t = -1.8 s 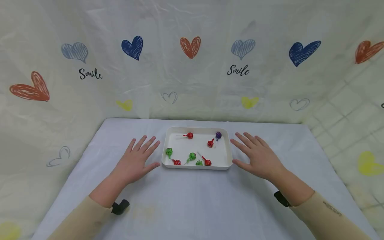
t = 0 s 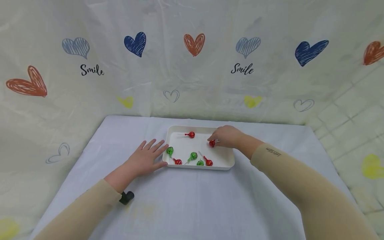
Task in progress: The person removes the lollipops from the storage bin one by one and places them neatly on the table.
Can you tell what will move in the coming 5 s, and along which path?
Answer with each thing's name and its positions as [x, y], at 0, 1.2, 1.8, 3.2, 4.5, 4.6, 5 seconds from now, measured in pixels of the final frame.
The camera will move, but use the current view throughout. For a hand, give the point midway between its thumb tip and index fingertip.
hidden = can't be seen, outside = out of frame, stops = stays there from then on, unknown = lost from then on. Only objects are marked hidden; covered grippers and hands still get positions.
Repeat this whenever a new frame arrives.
red lollipop: [212, 143] [205, 138] [217, 131] [239, 150] [235, 148] stops
right hand: [217, 144] [210, 140] [220, 133] [242, 148] stops

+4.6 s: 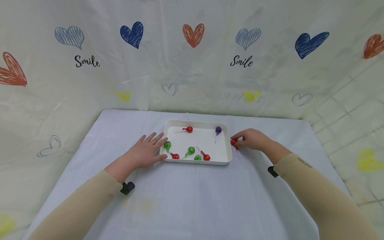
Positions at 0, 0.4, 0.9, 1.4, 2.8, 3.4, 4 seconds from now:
right hand: [238, 143] [239, 142] [239, 137] [237, 133] [223, 131] [222, 137] [222, 137]

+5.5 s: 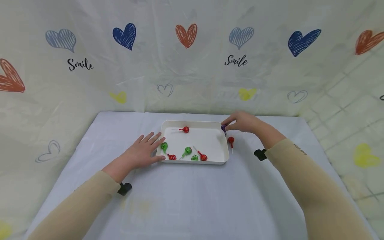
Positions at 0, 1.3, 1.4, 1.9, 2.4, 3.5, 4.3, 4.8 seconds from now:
purple lollipop: [224, 129] [236, 141] stops
right hand: [229, 128] [241, 140] [241, 139] [241, 134] [230, 140] [208, 160] [209, 152] [209, 156]

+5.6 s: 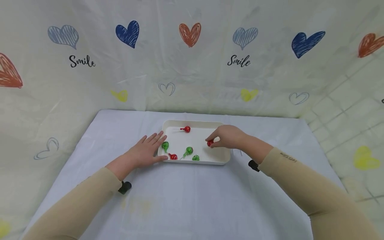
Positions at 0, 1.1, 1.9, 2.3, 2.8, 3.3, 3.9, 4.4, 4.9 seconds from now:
red lollipop: [211, 143] [250, 137] [248, 141] stops
right hand: [214, 146] [253, 136] [253, 136] [254, 140] [251, 141] [248, 139] [244, 133] [221, 135] [200, 147]

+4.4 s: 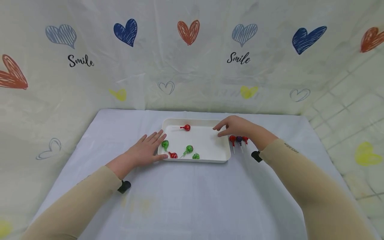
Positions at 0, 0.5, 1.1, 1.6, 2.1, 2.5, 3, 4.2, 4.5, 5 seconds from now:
green lollipop: [189, 149] [189, 149] [189, 149] [188, 149] [195, 142] [202, 140] [202, 140] [208, 131] [216, 129] [245, 132]
right hand: [221, 134] [200, 145] [194, 150] [193, 151] [200, 143] [207, 139] [207, 139] [212, 132] [220, 130] [249, 133]

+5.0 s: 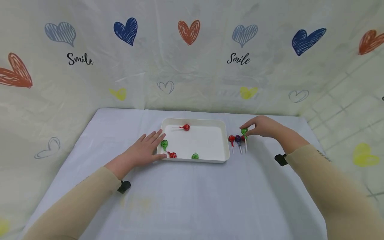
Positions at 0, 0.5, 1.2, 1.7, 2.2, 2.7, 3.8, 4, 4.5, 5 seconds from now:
green lollipop: [244, 132] [254, 136] [251, 137] stops
green lollipop: [195, 156] [195, 156] [195, 156] [195, 156] [195, 156] [195, 156] [196, 151] [199, 145] stops
right hand: [248, 133] [257, 137] [254, 135] [247, 132] [224, 138] [207, 146] [201, 153] [203, 148] [205, 147] [205, 145]

